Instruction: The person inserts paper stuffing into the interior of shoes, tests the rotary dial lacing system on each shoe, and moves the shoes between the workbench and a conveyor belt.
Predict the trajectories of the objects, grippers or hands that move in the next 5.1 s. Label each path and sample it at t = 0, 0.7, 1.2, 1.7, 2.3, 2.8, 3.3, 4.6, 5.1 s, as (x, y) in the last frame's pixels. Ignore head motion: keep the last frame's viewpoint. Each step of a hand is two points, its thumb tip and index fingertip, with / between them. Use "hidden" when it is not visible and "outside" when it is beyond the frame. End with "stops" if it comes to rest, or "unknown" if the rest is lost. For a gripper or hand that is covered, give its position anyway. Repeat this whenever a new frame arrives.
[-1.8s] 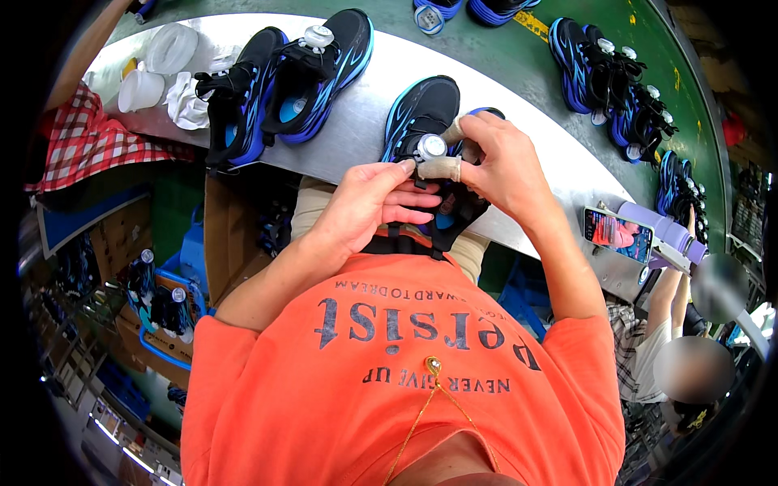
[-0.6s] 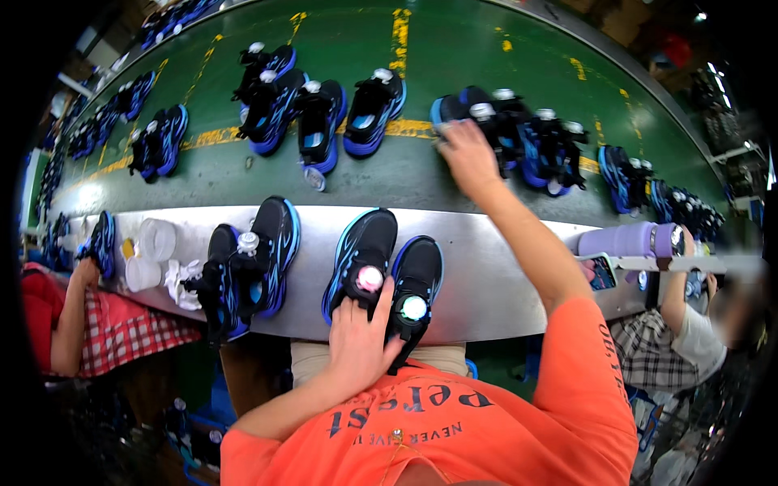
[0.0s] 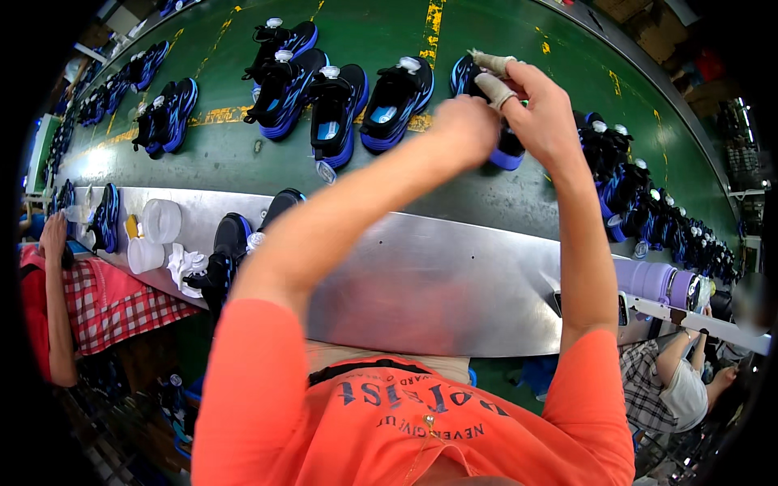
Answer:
black and blue dial sneaker: (472, 87) (472, 104) (472, 104) (472, 104) (472, 104) (472, 104) (472, 104) (472, 104) hidden
black and blue dial sneaker: (281, 49) (281, 55) (396, 187) (369, 256) (365, 258) (396, 282) (396, 282) (396, 282) (399, 314)
black and blue dial sneaker: (288, 94) (299, 93) (394, 263) (389, 293) (386, 297) (417, 322) (453, 326) (458, 334) (450, 350)
pair of black and blue dial sneakers: (367, 109) (393, 136) (477, 298) (604, 368) (628, 332) (630, 340) stops
black and blue dial sneaker: (542, 141) (553, 158) stops
black and blue dial sneaker: (572, 146) (581, 159) stops
left hand: (473, 127)/(463, 124) (266, 91)/(267, 76) (326, 241)/(331, 219) (351, 287)/(339, 277) (351, 297)/(343, 280) (388, 341)/(388, 312) (422, 310)/(425, 297) (430, 352)/(427, 353) (367, 304)/(366, 288)
right hand: (482, 83)/(483, 64) (403, 153)/(398, 117) (495, 337)/(494, 294) (605, 382)/(621, 365) (630, 341)/(639, 327) (429, 293)/(398, 278) (465, 329)/(455, 307) (468, 340)/(468, 323) (431, 307)/(390, 279)

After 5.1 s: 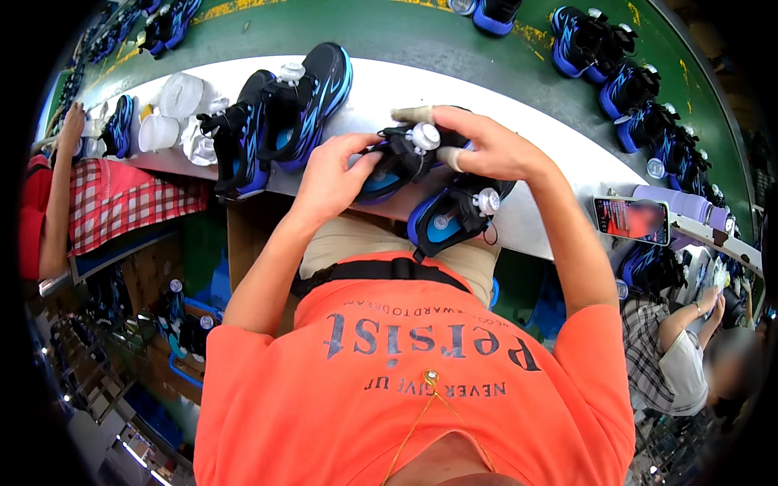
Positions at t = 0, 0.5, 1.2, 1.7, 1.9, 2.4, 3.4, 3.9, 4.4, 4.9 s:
black and blue dial sneaker: (407, 158) (404, 169) (420, 159) (429, 175) (430, 189) (418, 180) stops
black and blue dial sneaker: (459, 209) (459, 209) (459, 209) (459, 209) (483, 220) (492, 218) (498, 222) (494, 218) (488, 211) (474, 205)
left hand: (374, 150)/(375, 136) (383, 148)/(376, 152) (418, 190)/(415, 201) (424, 223)/(415, 233) (436, 202)/(425, 199) (483, 259)/(486, 260) (489, 262)/(492, 266) (488, 259)/(488, 263) (485, 249)/(483, 254) (467, 240)/(470, 247)
right hand: (444, 155)/(401, 117) (439, 172)/(415, 145) (437, 173)/(447, 155) (497, 233)/(485, 191) (498, 243)/(493, 210) (499, 247)/(501, 214) (500, 255)/(508, 228) (498, 253)/(504, 225) (486, 242)/(479, 220) (484, 235)/(481, 205)

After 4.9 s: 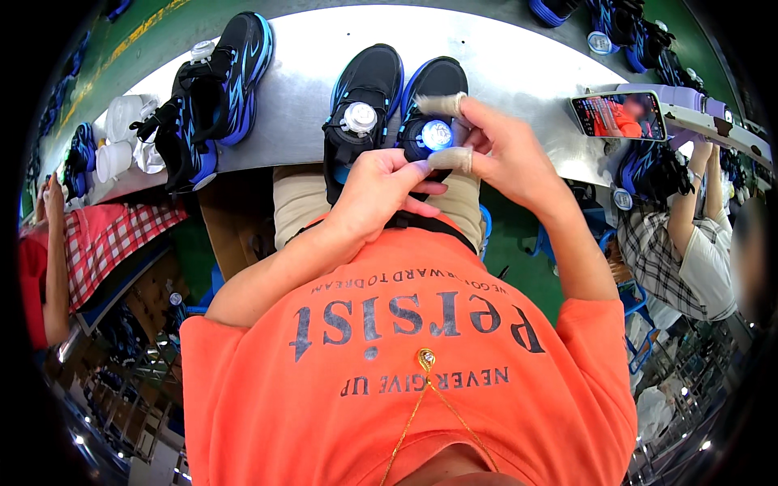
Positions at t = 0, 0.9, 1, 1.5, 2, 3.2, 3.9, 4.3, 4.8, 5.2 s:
black and blue dial sneaker: (362, 118) (362, 118) (362, 118) (362, 118) (358, 140) (354, 140) (352, 120) (317, 83) outside outside
black and blue dial sneaker: (430, 125) (423, 123) (422, 125) (424, 120) (423, 139) (423, 139) (414, 138) (384, 94) (375, 8) outside
left hand: (429, 161)/(435, 170) (422, 156)/(427, 166) (422, 157)/(427, 166) (424, 166)/(428, 176) (364, 146)/(379, 110) (344, 146)/(370, 107) (365, 200)/(368, 175) (355, 128)/(350, 129) outside/(323, 18) outside
right hand: (444, 151)/(433, 119) (428, 143)/(430, 122) (428, 146)/(430, 120) (432, 127)/(429, 105) (331, 73)/(325, 63) (342, 74)/(331, 59) (439, 66)/(431, 48) outside outside outside

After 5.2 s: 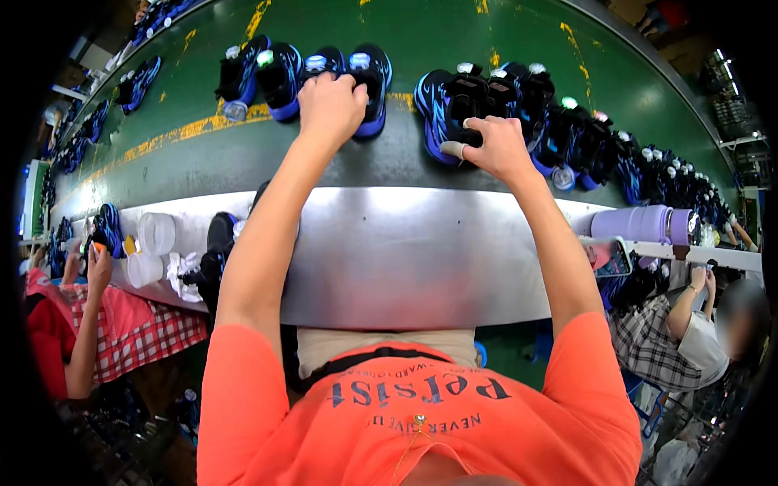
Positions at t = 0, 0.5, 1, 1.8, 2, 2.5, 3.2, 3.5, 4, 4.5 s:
black and blue dial sneaker: (438, 115) (365, 245) (360, 263) (360, 263) (360, 263) (341, 257) (362, 285) (369, 293) (373, 294) (368, 306)
black and blue dial sneaker: (468, 112) (413, 274) (425, 276) (413, 280) (418, 281) (415, 303) stops
left hand: (360, 88)/(349, 89) (318, 242)/(322, 222) (396, 266)/(394, 256) (405, 296)/(404, 304) (407, 295)/(406, 306) (315, 233)/(310, 214) (365, 285)/(358, 292) (374, 300)/(370, 306) (379, 314)/(369, 318) (363, 297)/(354, 280)
right hand: (449, 146)/(472, 130) (391, 351)/(380, 335) (438, 283)/(414, 254) (425, 293)/(419, 268) (428, 291)/(421, 260) (391, 240)/(364, 201) (394, 292)/(364, 261) (392, 285)/(387, 265) (405, 293)/(409, 267) (459, 320)/(450, 287)

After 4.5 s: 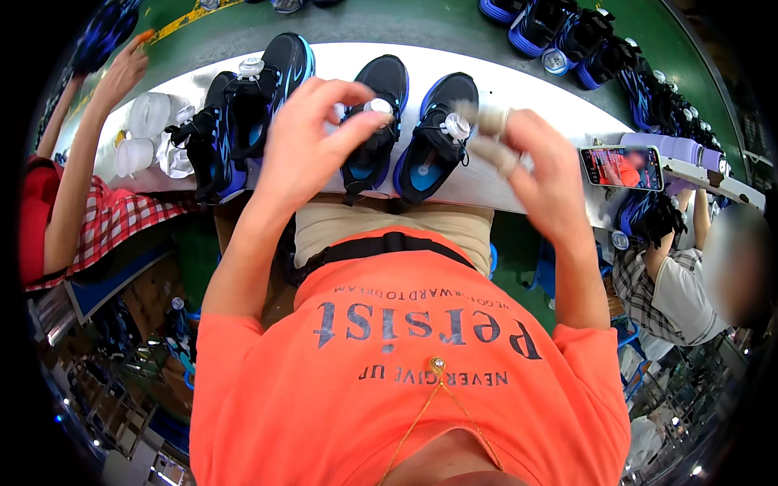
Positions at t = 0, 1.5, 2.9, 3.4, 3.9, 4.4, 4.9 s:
black and blue dial sneaker: (374, 124) (410, 112) (410, 112) (410, 112) (410, 112) (400, 114) (395, 131)
black and blue dial sneaker: (438, 137) (462, 142) (461, 134) (460, 136) (459, 136) (453, 155) (453, 155)
left hand: (370, 118)/(363, 103) (427, 161)/(432, 160) (447, 162)/(463, 176) (458, 177)/(467, 186) (455, 174)/(469, 185) (418, 116)/(413, 87) (411, 144)/(420, 114)
right hand: (475, 152)/(467, 111) (468, 169)/(457, 135) (475, 161)/(461, 131) (475, 163)/(453, 132) (469, 158)/(459, 129) (401, 59)/(399, 45) (375, 75)/(370, 67)

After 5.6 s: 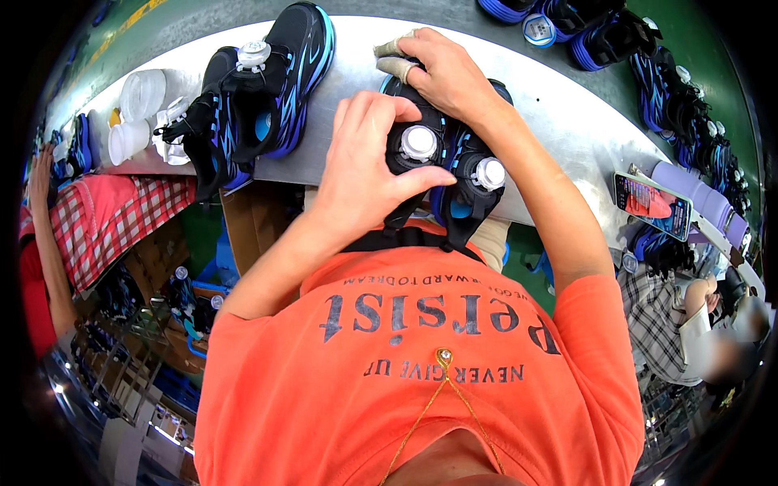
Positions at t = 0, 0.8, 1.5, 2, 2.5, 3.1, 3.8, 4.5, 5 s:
black and blue dial sneaker: (413, 146) (410, 133) outside outside stops
black and blue dial sneaker: (475, 168) (473, 158) outside outside stops
black and blue dial sneaker: hidden outside outside (442, 50) (434, 50) (434, 50) (434, 50) (434, 115) (449, 113)
black and blue dial sneaker: hidden outside outside (504, 111) (486, 134) (497, 144) (506, 172) stops
left hand: (431, 170)/(414, 117) (428, 249)/(448, 209) outside (397, 76)/(410, 43) (427, 133)/(430, 111) (446, 155)/(437, 154) (436, 130)/(445, 125) (392, 88)/(394, 83) (435, 137)/(434, 147)
right hand: (393, 65)/(385, 52) outside outside (419, 182)/(429, 136) (511, 174)/(484, 133) (486, 169)/(473, 132) (522, 107)/(516, 89) (453, 130)/(436, 108) (458, 130)/(453, 100)

